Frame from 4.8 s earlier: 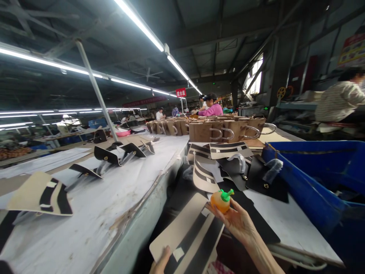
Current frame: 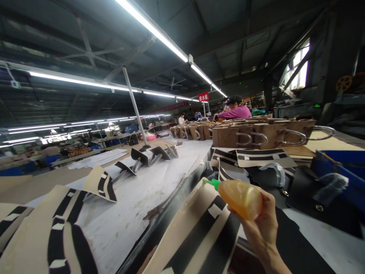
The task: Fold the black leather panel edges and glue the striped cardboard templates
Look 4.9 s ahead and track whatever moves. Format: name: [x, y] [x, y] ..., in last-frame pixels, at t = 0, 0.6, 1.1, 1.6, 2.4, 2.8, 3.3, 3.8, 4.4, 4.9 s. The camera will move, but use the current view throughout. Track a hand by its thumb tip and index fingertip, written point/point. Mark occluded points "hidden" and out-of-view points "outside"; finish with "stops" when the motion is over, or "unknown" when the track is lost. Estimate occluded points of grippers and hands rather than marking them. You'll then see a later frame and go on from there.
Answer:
orange glue bottle with green nozzle: [240, 198] [243, 222] [250, 194] [268, 195] [277, 182] [267, 187] [250, 193] [254, 190] [241, 184] [239, 196]
beige panel with black stripes: [227, 175] [227, 175] [227, 175] [227, 175] [227, 184] [228, 203] [234, 236] [228, 226] [221, 216] [218, 213]
right hand: [227, 210]/[251, 196] [233, 222]/[254, 206] [241, 199]/[259, 189] [272, 191]/[267, 190] [281, 180]/[274, 175] [276, 184]/[258, 177] [251, 188]/[245, 188] [253, 185]/[248, 187] [241, 185]/[243, 180] [236, 198]/[245, 191]

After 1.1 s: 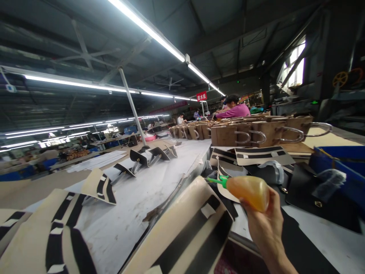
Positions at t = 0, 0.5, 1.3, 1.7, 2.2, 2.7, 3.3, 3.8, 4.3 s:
orange glue bottle with green nozzle: [248, 192] [265, 192] [274, 179] [265, 185] [248, 190] [252, 188] [239, 182] [238, 194] [228, 212]
beige panel with black stripes: [225, 185] [225, 185] [225, 183] [226, 201] [232, 234] [226, 225] [220, 215] [217, 212] [224, 217]
right hand: [239, 197]/[256, 187] [269, 188]/[265, 187] [278, 177]/[271, 172] [272, 181]/[256, 174] [249, 186]/[243, 186] [251, 183]/[247, 185] [239, 183]/[241, 178] [235, 196]/[243, 189] [221, 225]/[233, 201]

